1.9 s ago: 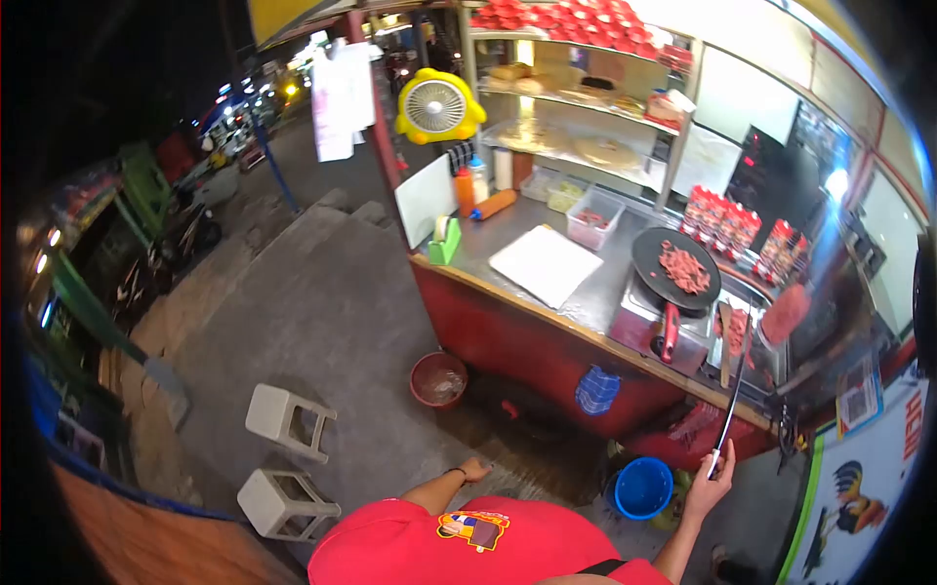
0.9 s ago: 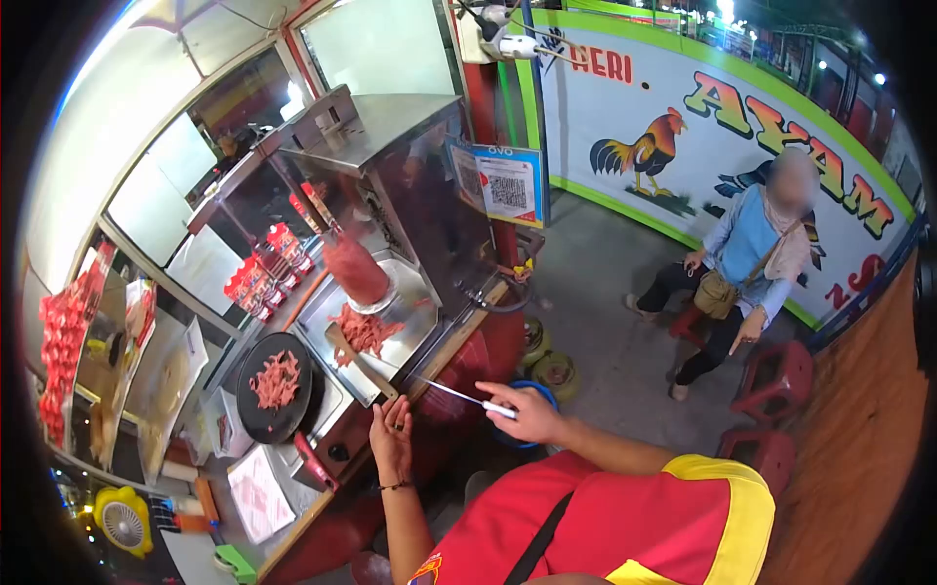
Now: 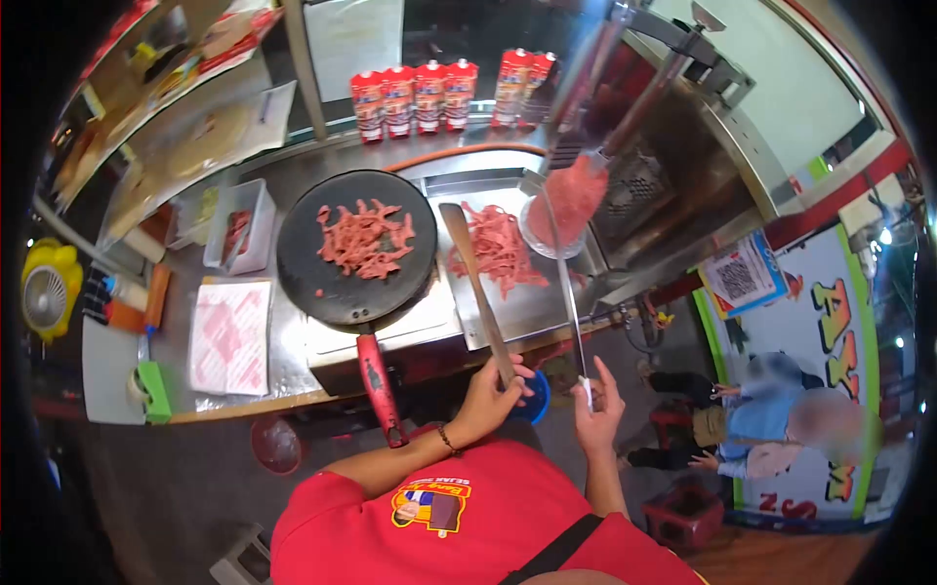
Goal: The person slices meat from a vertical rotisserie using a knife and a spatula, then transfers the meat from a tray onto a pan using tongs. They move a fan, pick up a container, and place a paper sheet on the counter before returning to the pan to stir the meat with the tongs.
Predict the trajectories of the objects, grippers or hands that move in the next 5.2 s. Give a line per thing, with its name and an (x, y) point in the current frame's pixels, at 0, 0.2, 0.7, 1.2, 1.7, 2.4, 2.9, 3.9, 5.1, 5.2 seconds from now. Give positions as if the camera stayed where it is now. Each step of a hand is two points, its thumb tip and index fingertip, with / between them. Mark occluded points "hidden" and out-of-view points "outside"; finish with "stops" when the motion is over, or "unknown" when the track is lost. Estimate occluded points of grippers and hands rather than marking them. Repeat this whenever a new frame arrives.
long knife with white handle: (570, 300) (579, 288) (592, 217) (596, 167) (582, 208) (568, 208) (565, 237) (546, 255) (583, 174) (580, 206)
wooden spatula: (479, 292) (507, 258) (527, 277) (528, 269) (529, 262) (537, 285) (530, 254) (533, 264) (531, 273) (530, 273)
left hand: (523, 372)/(525, 353) (523, 335)/(517, 301) (535, 343)/(525, 304) (537, 345)/(528, 307) (541, 330)/(532, 296) (548, 318)/(537, 285) (546, 305)/(537, 269) (547, 296)/(543, 264) (538, 345)/(529, 303) (538, 339)/(528, 297)
right hand: (580, 384)/(597, 354) (587, 373)/(604, 341) (596, 306)/(609, 271) (588, 251)/(600, 220) (575, 291)/(585, 259) (571, 284)/(578, 253) (576, 331)/(581, 303) (566, 328)/(570, 299) (575, 257)/(592, 226) (573, 300)/(588, 270)

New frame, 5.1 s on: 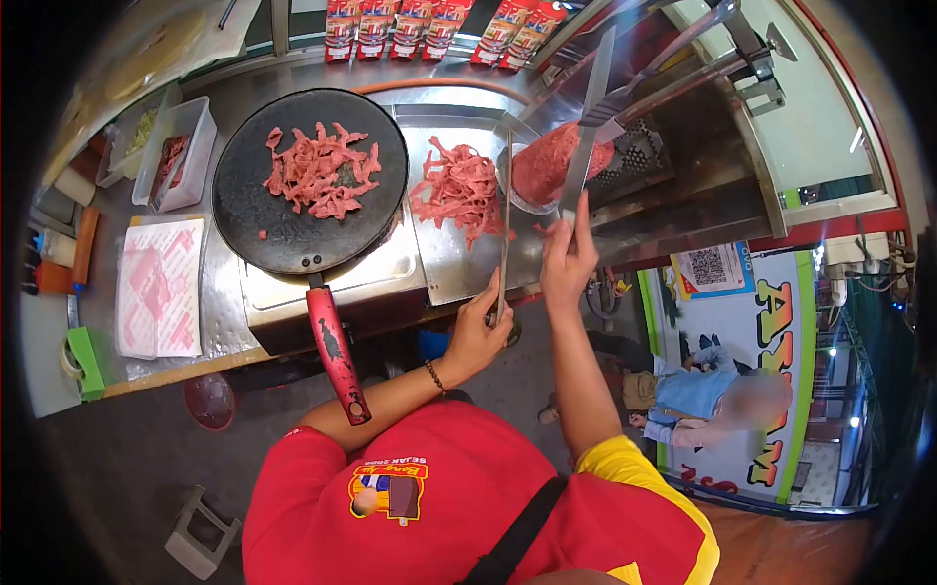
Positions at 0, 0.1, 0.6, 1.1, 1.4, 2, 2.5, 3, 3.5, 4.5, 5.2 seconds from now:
long knife with white handle: (587, 135) (574, 165) (557, 190) (542, 185) (533, 219) (564, 143) (543, 148) (529, 205) (523, 228) (581, 165) (555, 179)
wooden spatula: (507, 227) (506, 226) (506, 211) (507, 209) (508, 208) (508, 219) (509, 211) (510, 206) (508, 212) (505, 236) (505, 228)
left hand: (509, 307)/(503, 260) (510, 301)/(503, 253) (514, 288)/(506, 245) (520, 282)/(511, 236) (521, 276)/(515, 233) (516, 301)/(504, 253) (524, 282)/(514, 238) (525, 265)/(517, 225) (525, 260)/(523, 230) (507, 312)/(501, 270) (512, 295)/(504, 253)
right hand: (562, 219)/(585, 189) (549, 263)/(570, 233) (541, 286)/(555, 257) (539, 275)/(548, 245) (539, 301)/(549, 271) (555, 231)/(569, 201) (548, 238)/(555, 206) (540, 278)/(546, 247) (541, 314)/(549, 282) (556, 257)/(577, 227) (545, 275)/(557, 245)

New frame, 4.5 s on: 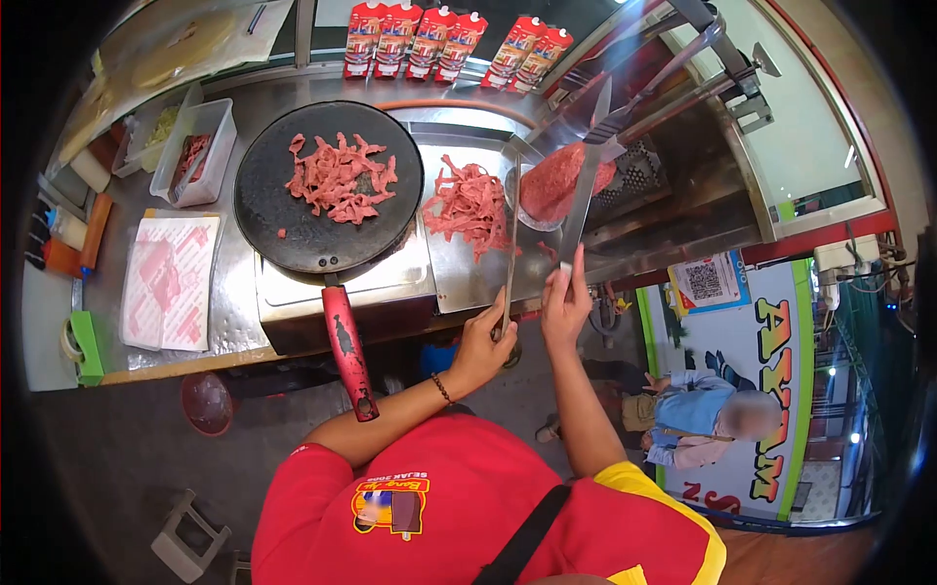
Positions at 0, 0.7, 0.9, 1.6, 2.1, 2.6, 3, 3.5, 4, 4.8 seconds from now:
long knife with white handle: (584, 183) (560, 196) (556, 193) (539, 252) (535, 251) (546, 319) (569, 372) (555, 400) (566, 399) (519, 316)
wooden spatula: (512, 249) (513, 241) (514, 242) (512, 228) (510, 245) (468, 251) stops
left hand: (513, 321)/(508, 281) (519, 305)/(511, 265) (521, 304)/(517, 265) (529, 278)/(527, 248) (530, 276)/(534, 268) (487, 299)/(475, 274) (470, 367)/(447, 331) (451, 430)/(444, 422) (531, 425)/(524, 425) (526, 347)/(534, 351)
right hand: (560, 269)/(581, 241) (549, 287)/(561, 259) (549, 283)/(560, 253) (545, 324)/(554, 296) (541, 310)/(549, 280) (551, 381)/(564, 376) (556, 428)/(566, 422) (545, 442)/(551, 437) (554, 443)/(561, 438) (793, 454)/(782, 451)

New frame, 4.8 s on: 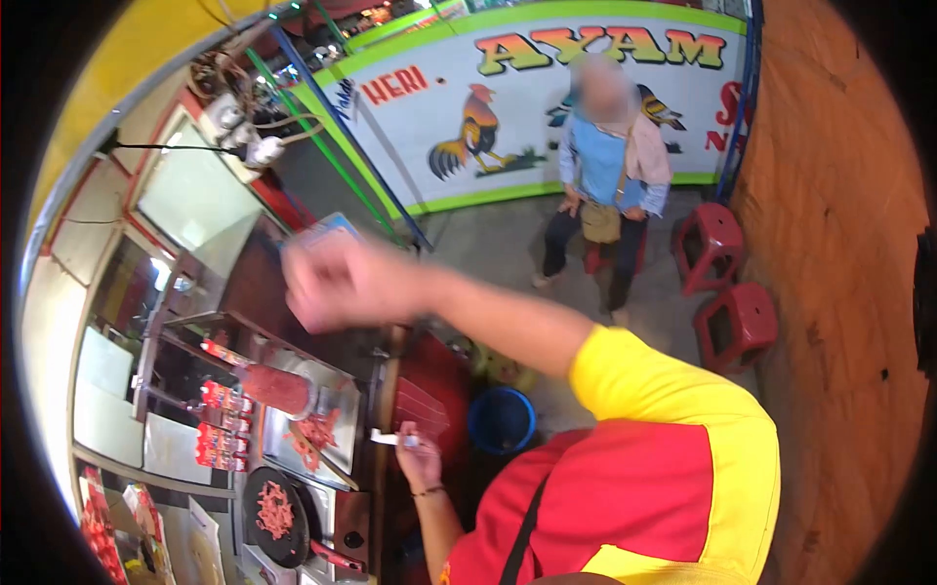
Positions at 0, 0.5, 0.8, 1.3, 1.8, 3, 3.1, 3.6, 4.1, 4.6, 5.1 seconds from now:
left hand: (398, 428)/(404, 421) (453, 492)/(477, 485) (512, 497)/(503, 506) (493, 493)/(495, 499) (521, 502)/(513, 511) (513, 485)/(508, 492) (508, 485)/(506, 490) (487, 565)/(485, 571) (459, 557)/(458, 562) (472, 560)/(468, 568) (406, 523)/(419, 525)
right hand: (296, 311)/(324, 300) (508, 414)/(534, 386) (490, 414)/(515, 390) (636, 419)/(636, 417) (590, 412)/(594, 410) (617, 423)/(622, 426) (626, 430)/(633, 432) (543, 494)/(550, 493) (602, 519)/(608, 520) (581, 505)/(588, 504) (523, 450)/(528, 456)

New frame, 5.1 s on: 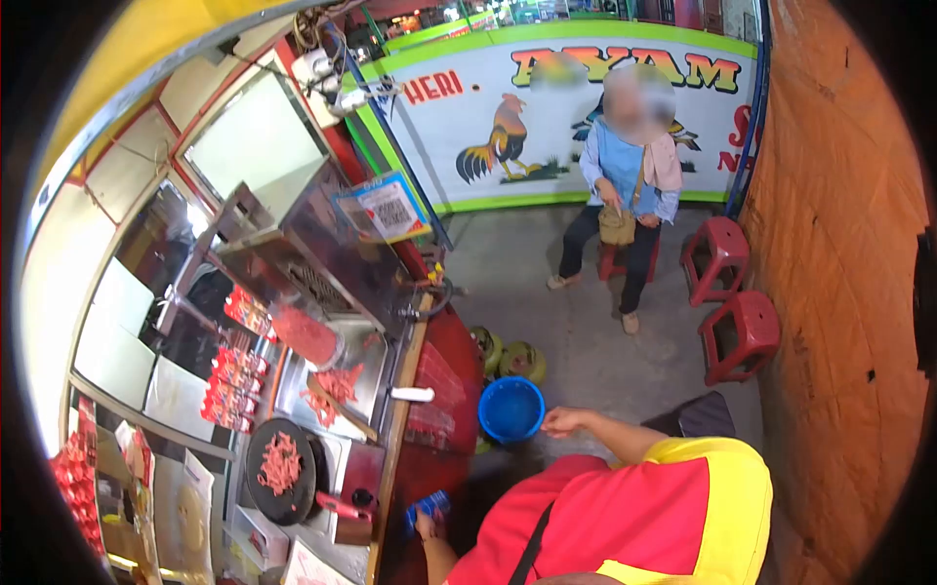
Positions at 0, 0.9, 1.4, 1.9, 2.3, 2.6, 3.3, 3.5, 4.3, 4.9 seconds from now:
metal tongs: hidden hidden hidden hidden hidden hidden hidden (257, 543) (342, 551) (344, 548)
left hand: (411, 497)/(424, 502) (439, 515)/(436, 513) (439, 512)/(439, 510) (423, 512)/(422, 510) (441, 519)/(435, 525) (459, 563)/(458, 566) (274, 557)/(250, 551) (268, 542)/(250, 534) (350, 541)/(322, 539) (327, 545)/(333, 539)
right hand: (538, 422)/(543, 429) (561, 426)/(569, 422) (477, 368)/(492, 373) (609, 445)/(610, 438) (582, 444)/(589, 446) (525, 479)/(531, 480) (542, 480)/(545, 479) (547, 488)/(550, 490) (355, 494)/(351, 470) (418, 419)/(458, 409)

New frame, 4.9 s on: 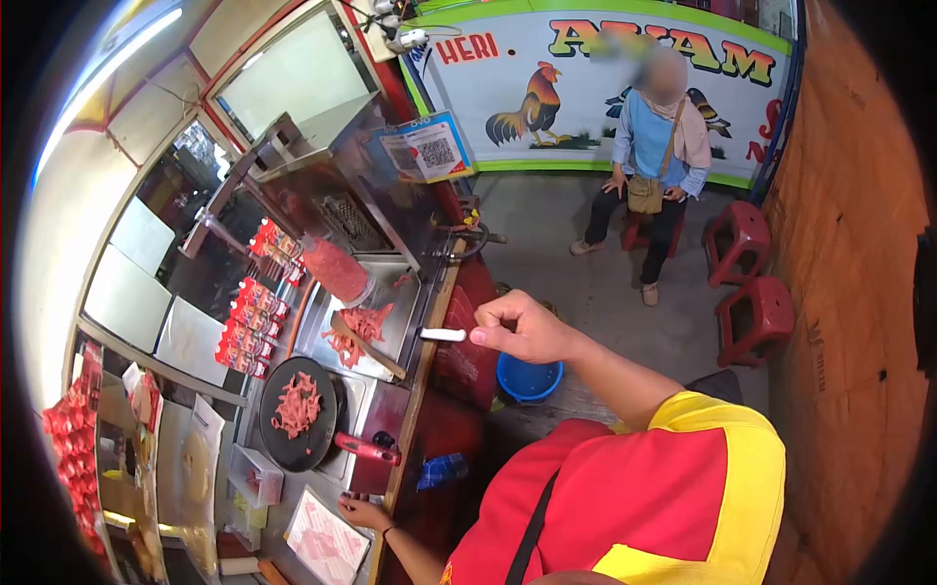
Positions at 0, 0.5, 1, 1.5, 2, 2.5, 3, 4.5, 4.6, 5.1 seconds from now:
right hand: (472, 334)/(512, 329) (495, 309)/(526, 299) (633, 403)/(636, 401) (600, 391)/(610, 394) (507, 332)/(507, 343) (479, 401)/(475, 402) (459, 355)/(450, 352) unknown

